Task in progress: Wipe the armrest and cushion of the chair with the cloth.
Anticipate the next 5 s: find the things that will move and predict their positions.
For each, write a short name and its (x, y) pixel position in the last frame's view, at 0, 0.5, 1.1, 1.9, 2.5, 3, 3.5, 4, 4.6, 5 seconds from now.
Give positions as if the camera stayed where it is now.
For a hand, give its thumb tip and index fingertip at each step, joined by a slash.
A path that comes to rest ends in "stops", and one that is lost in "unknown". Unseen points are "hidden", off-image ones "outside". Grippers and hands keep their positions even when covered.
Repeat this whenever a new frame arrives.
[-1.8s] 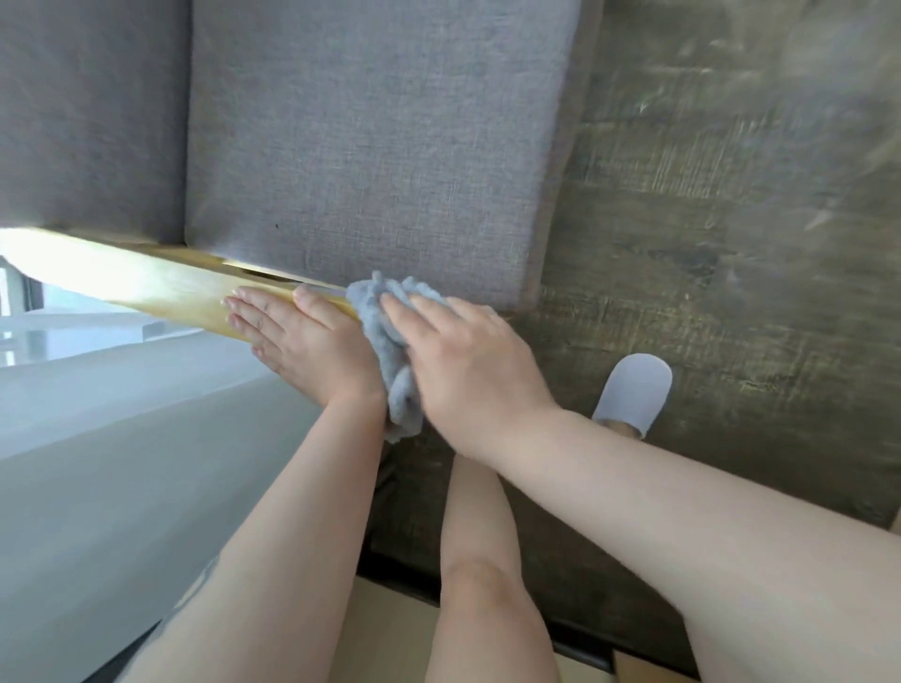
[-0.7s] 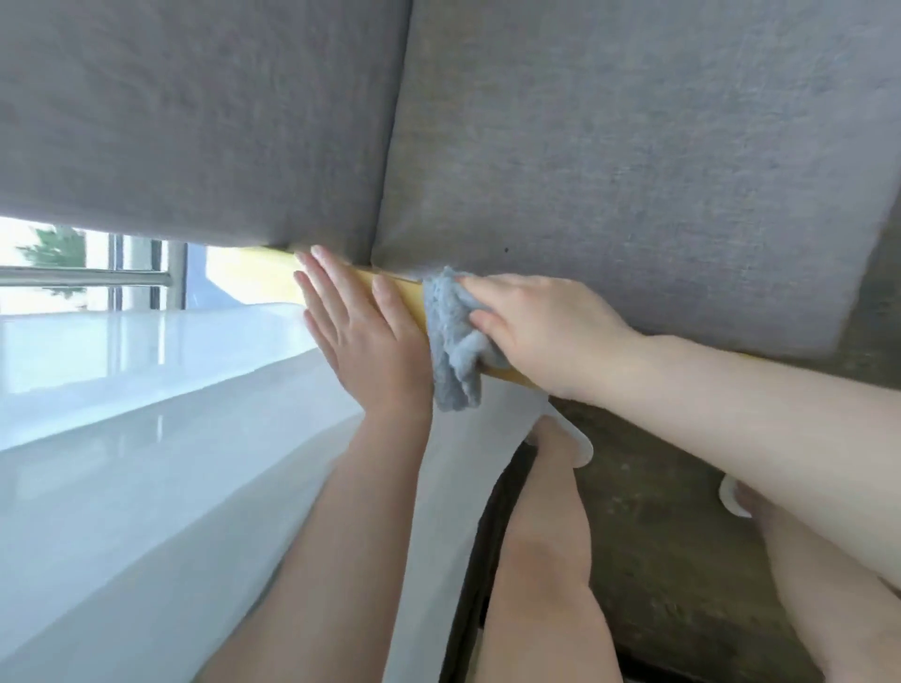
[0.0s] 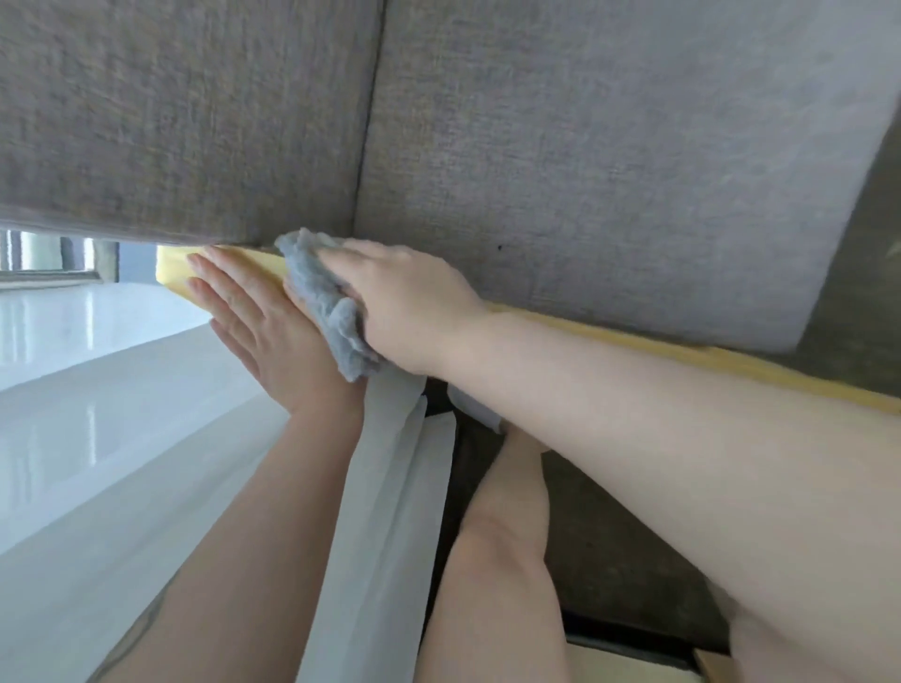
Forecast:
light blue-gray cleaning cloth: (327, 299) (627, 368) (774, 363) (573, 403) (666, 371) (767, 415) (486, 363) (256, 300) (322, 294) (472, 147)
left hand: (294, 274)/(204, 258) (490, 304)/(410, 282) (693, 364)/(605, 373) (796, 387)/(725, 420) (860, 360)/(784, 386) (880, 363)/(785, 384) (678, 333)/(595, 315) (554, 322)/(485, 330) stops
right hand: (348, 290)/(315, 251) (664, 394)/(654, 319) (838, 393)/(742, 354) (638, 447)/(607, 406) (658, 437)/(652, 434) (766, 435)/(743, 424) (483, 367)/(468, 362) (240, 334)/(195, 321) (329, 339)/(264, 319) (496, 162)/(454, 148)

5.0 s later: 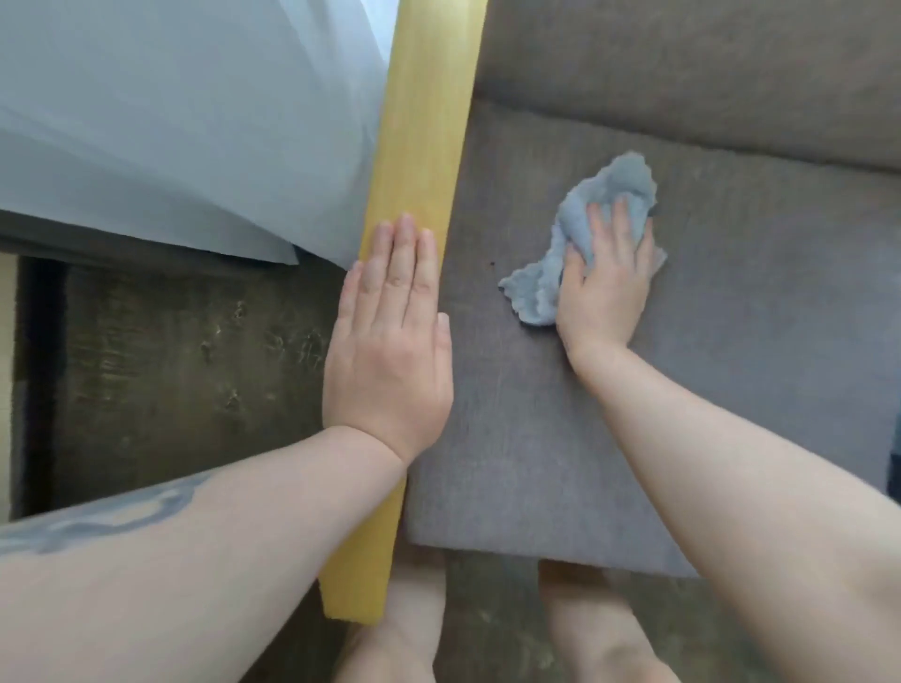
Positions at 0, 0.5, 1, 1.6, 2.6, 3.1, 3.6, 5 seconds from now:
light blue-gray cleaning cloth: (584, 232) (538, 441) (783, 494) outside hidden hidden hidden outside
left hand: (432, 308)/(413, 229) (506, 427)/(487, 369) (610, 437)/(607, 384) outside unknown
right hand: (571, 256)/(584, 215) (543, 465)/(534, 420) (776, 502)/(792, 465) outside unknown

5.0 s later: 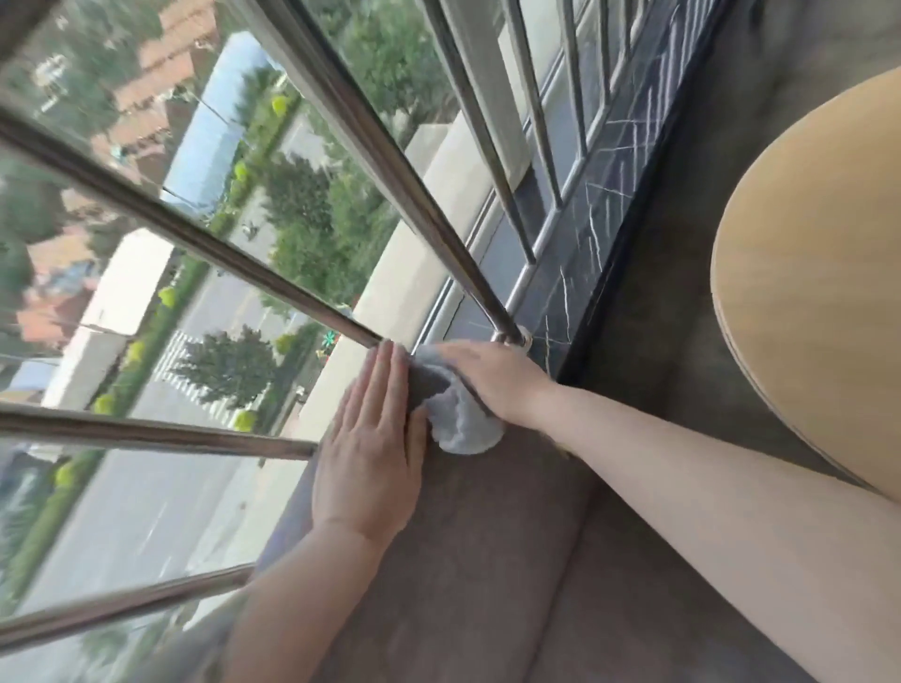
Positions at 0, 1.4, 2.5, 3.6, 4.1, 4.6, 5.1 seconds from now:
light blue-gray cleaning cloth: (455, 406) (487, 415) outside outside outside outside outside
left hand: (417, 408)/(394, 343) (409, 401)/(383, 352) outside outside outside outside outside
right hand: (435, 338)/(414, 353) (467, 384)/(465, 409) outside outside outside outside outside

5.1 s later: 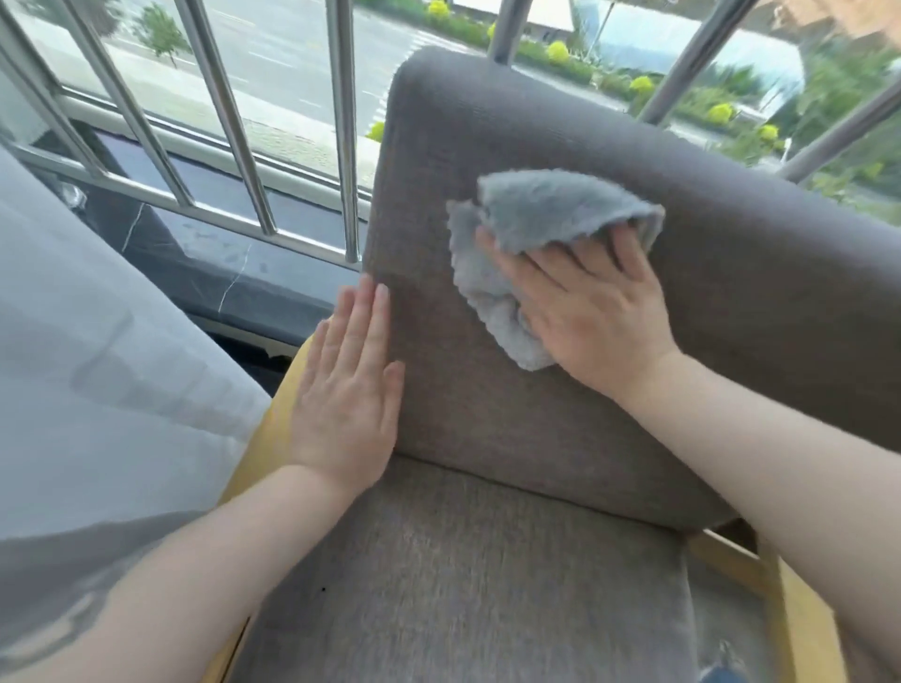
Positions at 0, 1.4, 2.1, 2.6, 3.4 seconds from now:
light blue-gray cleaning cloth: (542, 246) (449, 427) (647, 264) (603, 397) (728, 345)
left hand: (398, 356)/(379, 284) (396, 404)/(379, 365) (513, 319)/(499, 266) (557, 384)/(528, 344) (654, 364)/(653, 311)
right hand: (532, 274)/(500, 223) (455, 456)/(421, 432) (617, 315)/(591, 266) (606, 431)/(575, 404) (708, 377)/(684, 342)

